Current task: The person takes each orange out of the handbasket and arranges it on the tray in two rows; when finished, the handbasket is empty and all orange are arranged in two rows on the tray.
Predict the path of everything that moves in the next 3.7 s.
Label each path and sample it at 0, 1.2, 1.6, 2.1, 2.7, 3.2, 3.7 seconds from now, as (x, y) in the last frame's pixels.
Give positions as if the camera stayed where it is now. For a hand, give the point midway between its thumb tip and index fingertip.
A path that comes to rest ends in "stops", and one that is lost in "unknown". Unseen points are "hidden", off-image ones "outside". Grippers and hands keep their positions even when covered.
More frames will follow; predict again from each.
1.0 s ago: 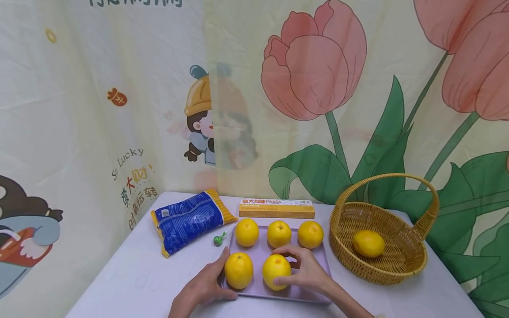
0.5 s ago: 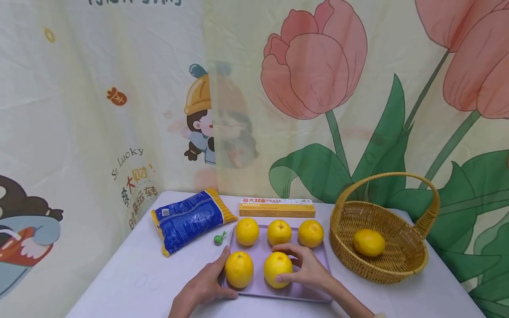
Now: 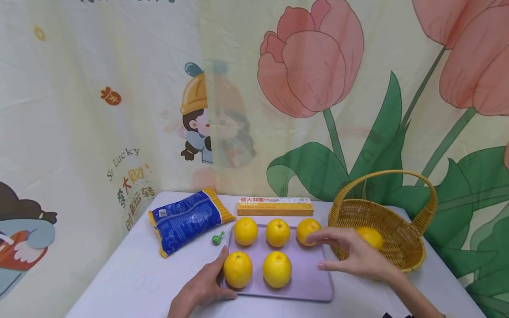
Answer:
yellow orange: (368, 239) (365, 238) (366, 238) (363, 234) (356, 243) (329, 263) (316, 271)
right hand: (311, 252) (360, 242) (361, 240) (359, 230) (353, 239) (327, 258) (313, 264)

